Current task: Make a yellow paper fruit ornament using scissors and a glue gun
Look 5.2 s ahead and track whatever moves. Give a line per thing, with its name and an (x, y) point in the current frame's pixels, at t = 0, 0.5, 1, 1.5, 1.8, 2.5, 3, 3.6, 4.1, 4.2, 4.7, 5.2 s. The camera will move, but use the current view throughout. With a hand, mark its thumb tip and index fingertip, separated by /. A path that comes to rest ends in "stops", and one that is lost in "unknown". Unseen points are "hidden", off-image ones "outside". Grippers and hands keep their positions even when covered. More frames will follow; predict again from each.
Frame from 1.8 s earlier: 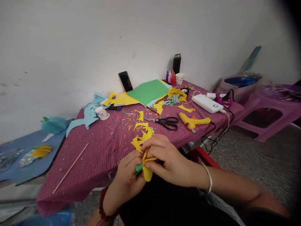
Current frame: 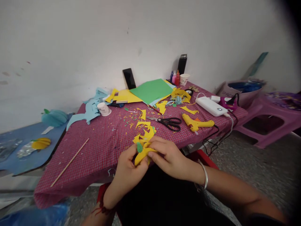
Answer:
yellow paper fruit with green leaves: (143, 154) (149, 152) (148, 149) (148, 151) (147, 148) (148, 146) (148, 150) (148, 153) (144, 148) (145, 147) (146, 151) (143, 146)
left hand: (146, 156)/(148, 156) (152, 168)/(144, 158) (143, 154)/(139, 135) (144, 154)/(147, 152) (149, 157)/(143, 149) (146, 154)/(145, 159) (148, 163)/(148, 167) (146, 158)/(148, 166) (144, 154)/(147, 158) (144, 155)/(146, 156) (145, 155)/(140, 140) (142, 152)/(141, 148)
right hand: (149, 152)/(149, 159) (151, 145)/(154, 152) (148, 145)/(149, 147) (146, 145)/(143, 146) (145, 144)/(143, 145) (155, 144)/(151, 140) (156, 151)/(153, 157) (152, 153)/(151, 156) (150, 153)/(156, 158) (151, 149)/(159, 159) (147, 152)/(156, 156) (149, 153)/(149, 160)

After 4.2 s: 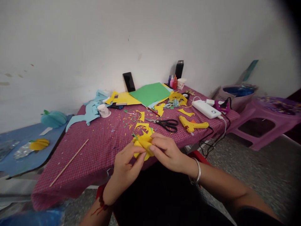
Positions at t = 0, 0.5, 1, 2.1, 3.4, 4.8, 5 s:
yellow paper fruit with green leaves: (143, 146) (144, 149) (141, 145) (144, 153) (142, 148) (143, 146) (144, 143)
left hand: (143, 153)/(145, 154) (143, 153)/(139, 139) (141, 151)/(140, 146) (144, 155)/(144, 162) (138, 144)/(136, 153) (140, 149)/(141, 158) (141, 150)/(143, 159)
right hand: (150, 147)/(156, 156) (146, 150)/(154, 154) (147, 151)/(148, 157) (149, 150)/(149, 155) (146, 153)/(148, 155) (153, 146)/(151, 146) (148, 153)/(148, 149)

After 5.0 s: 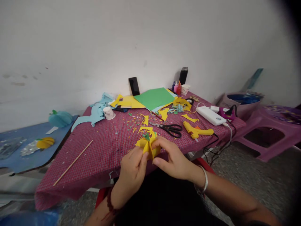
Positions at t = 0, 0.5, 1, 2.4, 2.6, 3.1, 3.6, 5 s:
yellow paper fruit with green leaves: (149, 146) (147, 145) (151, 144) (150, 149) (150, 149) (151, 146) (151, 150) (149, 154)
left hand: (146, 154)/(147, 163) (147, 156)/(149, 161) (140, 170)/(139, 169) (146, 157)/(152, 156) (149, 158)/(151, 155) (150, 172)/(153, 158) (144, 156)/(145, 157) (149, 154)/(145, 138)
right hand: (153, 157)/(153, 153) (151, 156)/(155, 154) (159, 147)/(159, 150) (157, 151)/(153, 154) (153, 148)/(157, 155) (154, 148)/(158, 150) (157, 149)/(156, 152) (154, 152)/(156, 157)

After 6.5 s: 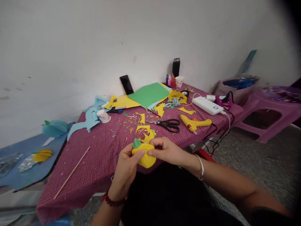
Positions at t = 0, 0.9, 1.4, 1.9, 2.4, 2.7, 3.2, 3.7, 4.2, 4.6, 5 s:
yellow paper fruit with green leaves: (144, 154) (144, 147) (143, 145) (143, 146) (145, 155) (145, 152) (145, 157) (129, 153) (131, 155) (130, 149) (138, 147)
black-handled scissors: (165, 124) (165, 124) (165, 124) (165, 124) (165, 124) (165, 124) (165, 124) (164, 125) (168, 121) (166, 150) (166, 154)
left hand: (144, 149)/(142, 146) (146, 152)/(143, 146) (146, 146)/(145, 143) (147, 147)/(146, 146) (143, 151)/(140, 153) (151, 155)/(151, 150) (151, 162)/(150, 158) (133, 150)/(132, 145) (136, 150)/(131, 146) (132, 140)/(127, 140) (137, 140)/(134, 139)
right hand: (146, 154)/(153, 154) (147, 147)/(154, 149) (146, 152)/(148, 152) (145, 153)/(146, 154) (148, 149)/(154, 151) (148, 152)/(153, 151) (147, 157)/(155, 156) (172, 127)/(169, 125) (170, 129)/(163, 118) (175, 167)/(157, 143) (172, 169)/(157, 148)

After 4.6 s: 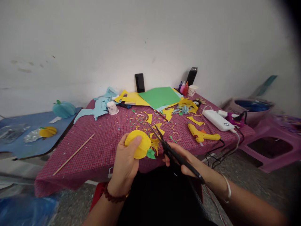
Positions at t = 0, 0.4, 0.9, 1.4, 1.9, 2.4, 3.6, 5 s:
yellow paper fruit with green leaves: (138, 144) (145, 144) (143, 146) (147, 148) (147, 147) (148, 148) (148, 149) (150, 154)
black-handled scissors: (173, 153) (171, 157) (169, 160) (165, 157) (169, 159) (170, 160) (173, 162) (174, 163)
left hand: (142, 136)/(136, 135) (146, 137)/(142, 135) (144, 140)/(139, 137) (153, 143)/(145, 138) (153, 142)/(146, 139) (154, 142)/(146, 140) (152, 142)/(147, 140) (155, 146)/(155, 148)
right hand: (182, 171)/(164, 145) (176, 174)/(162, 150) (169, 178)/(161, 150) (166, 176)/(161, 148) (169, 176)/(162, 150) (168, 176)/(163, 153) (171, 177)/(164, 153) (174, 178)/(164, 155)

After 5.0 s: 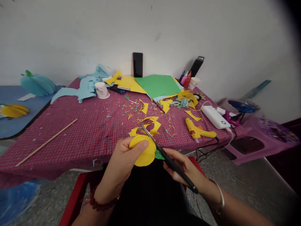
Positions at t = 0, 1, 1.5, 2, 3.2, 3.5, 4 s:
yellow paper fruit with green leaves: (142, 151) (143, 150) (147, 152) (143, 151) (148, 155) stops
left hand: (150, 142)/(150, 143) (150, 139)/(151, 142) (155, 141)/(155, 146) (151, 140)/(151, 145) (157, 148)/(153, 146) (153, 148)/(148, 146) (153, 144)/(144, 142)
right hand: (168, 178)/(158, 151) (175, 173)/(162, 153) (176, 175)/(164, 154) (177, 174)/(164, 156) (176, 179)/(162, 156) (176, 181)/(168, 150) (176, 175)/(169, 148)

